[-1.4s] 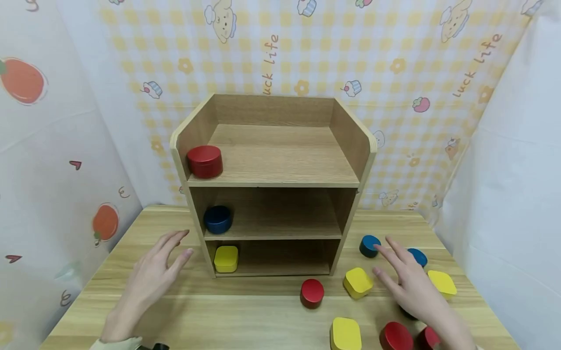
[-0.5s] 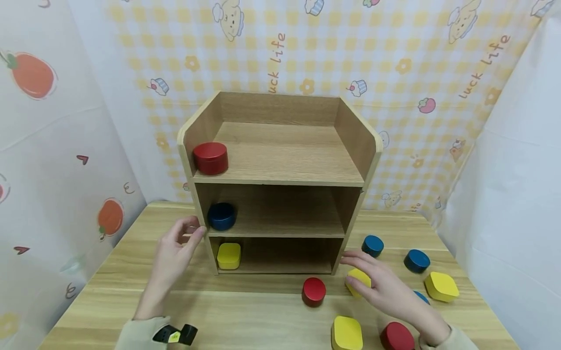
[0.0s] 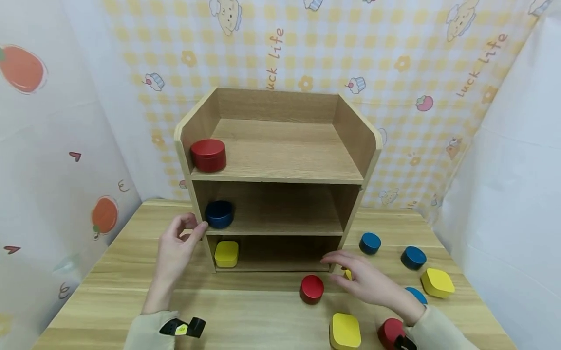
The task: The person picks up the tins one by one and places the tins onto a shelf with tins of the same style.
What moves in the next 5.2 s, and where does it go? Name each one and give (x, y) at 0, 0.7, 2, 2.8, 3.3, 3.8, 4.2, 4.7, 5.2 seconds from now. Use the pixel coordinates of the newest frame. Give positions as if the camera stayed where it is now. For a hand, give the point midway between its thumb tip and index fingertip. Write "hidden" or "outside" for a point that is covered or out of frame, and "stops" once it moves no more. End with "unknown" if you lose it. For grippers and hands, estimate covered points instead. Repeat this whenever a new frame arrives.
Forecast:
round red tin: (311, 289) (311, 289) (309, 288) (298, 272) (283, 239) (270, 192) (261, 154) (255, 151) (252, 154)
right hand: (322, 272) (303, 287) (305, 293) (291, 280) (276, 243) (261, 193) (253, 154) (247, 147) (243, 148)

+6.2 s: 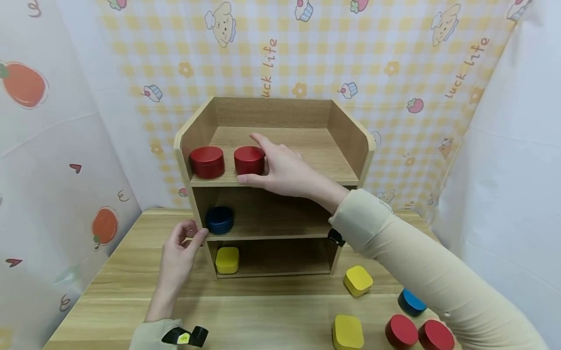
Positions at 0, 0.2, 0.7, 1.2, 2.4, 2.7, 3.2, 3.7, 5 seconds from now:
round red tin: (401, 332) (401, 332) (401, 332) (401, 332) (401, 332) (401, 332) (401, 332) (402, 328) (372, 265)
right hand: (240, 154) (241, 154) (271, 167) (340, 222) (393, 313) (396, 325) (398, 330) (398, 333) (367, 268)

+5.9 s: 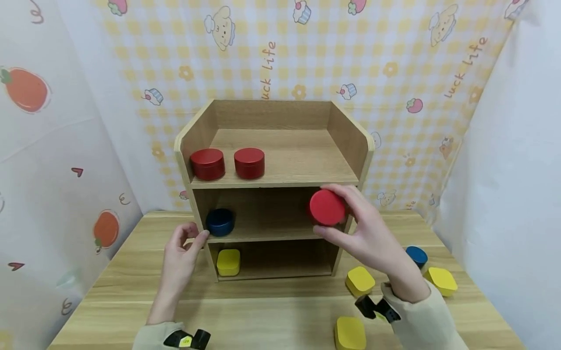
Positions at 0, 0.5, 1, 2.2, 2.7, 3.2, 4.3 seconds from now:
round red tin: (327, 208) (305, 177) (293, 162) stops
right hand: (316, 211) (295, 178) (284, 162) (280, 159) (280, 155) (301, 170) (381, 257)

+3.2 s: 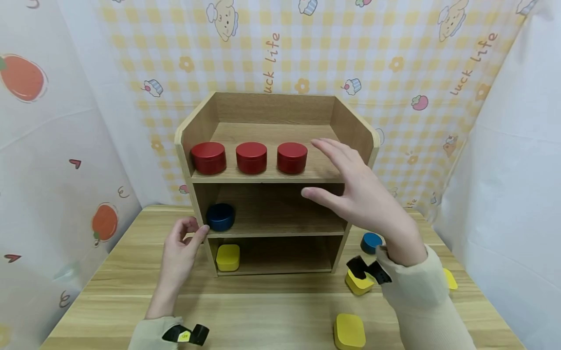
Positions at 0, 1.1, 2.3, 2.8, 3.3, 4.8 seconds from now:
round red tin: hidden (437, 334) (437, 334) (436, 332) (437, 330) (369, 242)
right hand: (305, 167) (384, 256) (428, 334) (431, 336) (434, 332) (364, 244)

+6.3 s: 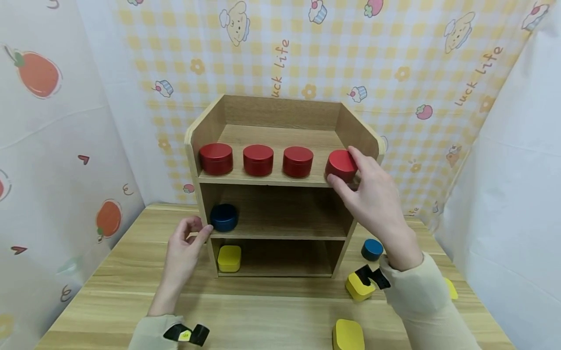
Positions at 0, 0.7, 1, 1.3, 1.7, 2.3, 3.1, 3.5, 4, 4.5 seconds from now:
right hand: (337, 163) (335, 162) (335, 161) (335, 159) (337, 171) (370, 205) (377, 223) (378, 234) (370, 245) (371, 248)

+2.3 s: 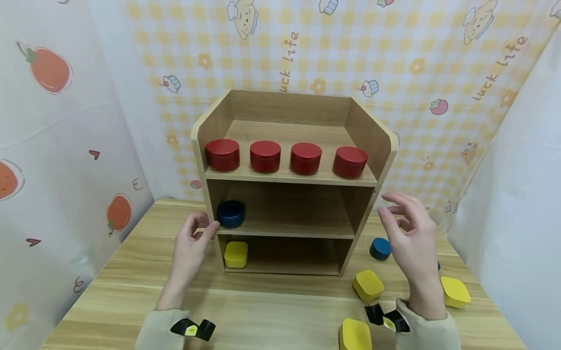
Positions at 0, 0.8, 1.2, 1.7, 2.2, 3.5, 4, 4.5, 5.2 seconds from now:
round blue tin: (380, 249) (380, 249) (380, 249) (380, 249) (381, 250) (394, 241) (401, 233) (403, 230) (399, 235)
right hand: (381, 204) (387, 223) (387, 234) (379, 244) (381, 248) (389, 240) (396, 232) (396, 229) (381, 232)

